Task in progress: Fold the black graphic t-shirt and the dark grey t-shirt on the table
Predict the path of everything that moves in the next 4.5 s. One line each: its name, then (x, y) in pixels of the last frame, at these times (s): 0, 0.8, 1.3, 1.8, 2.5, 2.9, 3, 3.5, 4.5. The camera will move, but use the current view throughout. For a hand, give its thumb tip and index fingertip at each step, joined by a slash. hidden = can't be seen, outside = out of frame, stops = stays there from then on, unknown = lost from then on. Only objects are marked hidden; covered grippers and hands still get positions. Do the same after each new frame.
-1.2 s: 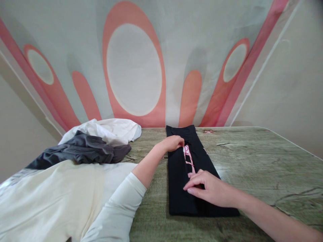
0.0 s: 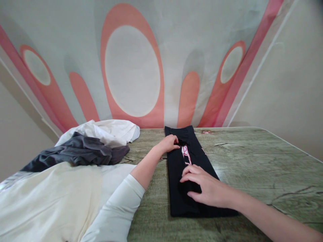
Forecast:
left hand: (179, 148)/(178, 143) (180, 146)/(177, 142) (178, 148)/(176, 143) (179, 159)/(178, 149) (183, 163)/(180, 151) (196, 185)/(187, 166) (196, 187)/(188, 168) (166, 128)/(163, 125) (175, 131)/(173, 126)

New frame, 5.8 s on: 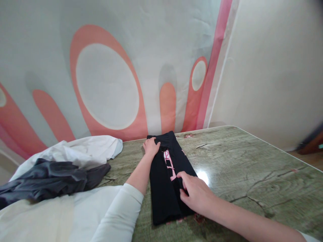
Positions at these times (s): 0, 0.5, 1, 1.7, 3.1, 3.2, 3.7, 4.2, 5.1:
left hand: (159, 143)/(156, 139) (158, 140)/(152, 137) (159, 139)/(156, 136) (157, 137)/(152, 134) (174, 143)/(174, 140) (182, 149)/(180, 144) (180, 152)/(181, 146) (180, 153)/(180, 146) (194, 169)/(186, 155)
right hand: (185, 190)/(178, 180) (184, 190)/(177, 181) (189, 189)/(179, 180) (186, 188)/(178, 181) (180, 190)/(175, 186) (180, 191)/(175, 187) (187, 151)/(182, 150) (194, 167)/(182, 162) (192, 158)/(184, 153)

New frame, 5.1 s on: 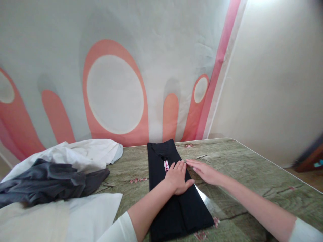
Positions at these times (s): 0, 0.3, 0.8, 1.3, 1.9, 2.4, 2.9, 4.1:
black graphic t-shirt: (173, 188) (175, 188) (174, 185) (175, 187) (176, 188) (175, 188) (176, 191) (177, 196)
left hand: (195, 180)/(187, 164) (201, 190)/(190, 169) (203, 193)/(190, 169) unknown
right hand: (193, 168)/(185, 163) (176, 157)/(173, 151) (172, 143)/(172, 138) (166, 143)/(168, 140) (183, 156)/(178, 153) (184, 149)/(182, 149) (182, 148)/(182, 150) (180, 150)/(178, 144)

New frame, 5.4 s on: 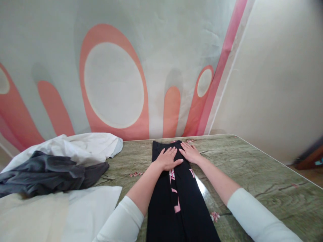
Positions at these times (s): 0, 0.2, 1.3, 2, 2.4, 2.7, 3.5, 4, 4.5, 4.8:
black graphic t-shirt: (176, 190) (176, 192) (180, 206) (180, 208) (179, 202) (179, 201) (168, 161) stops
left hand: (180, 160)/(178, 150) (168, 153)/(167, 148) (173, 209)/(171, 185) outside outside outside/(181, 237) (156, 143)/(160, 145) (155, 143)/(153, 138) (179, 160)/(181, 154) unknown
right hand: (180, 150)/(181, 145) (181, 151)/(180, 144) (185, 194)/(177, 175) outside outside/(203, 241) (211, 221)/(198, 222) (175, 146)/(173, 146) (178, 146)/(177, 142) (188, 154)/(186, 152) (192, 165)/(188, 158)

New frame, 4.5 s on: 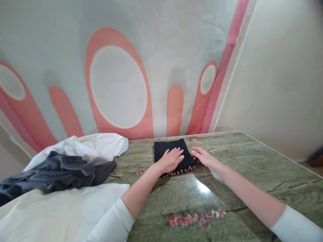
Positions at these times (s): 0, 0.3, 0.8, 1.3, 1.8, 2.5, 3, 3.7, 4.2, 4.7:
right hand: (192, 152)/(190, 149) (196, 162)/(193, 156) (194, 164)/(193, 159) (197, 166)/(195, 163) (197, 166)/(194, 161) (198, 172)/(195, 170) (198, 169)/(194, 168) (193, 172)/(191, 174) (195, 174)/(191, 171) (204, 164)/(199, 164)

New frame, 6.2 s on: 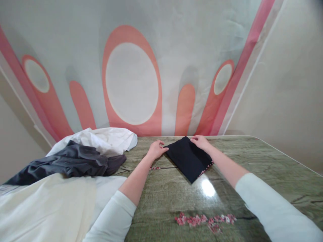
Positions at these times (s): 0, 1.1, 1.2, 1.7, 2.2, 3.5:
left hand: (168, 149)/(164, 145) (166, 147)/(166, 144) (166, 148)/(166, 145) (167, 148)/(169, 143) (208, 183)/(205, 165) (199, 174)/(197, 160)
right hand: (191, 140)/(191, 139) (189, 138)/(189, 139) (189, 138)/(189, 139) (189, 139)/(191, 136) (199, 149)/(200, 145) (207, 158)/(208, 150)

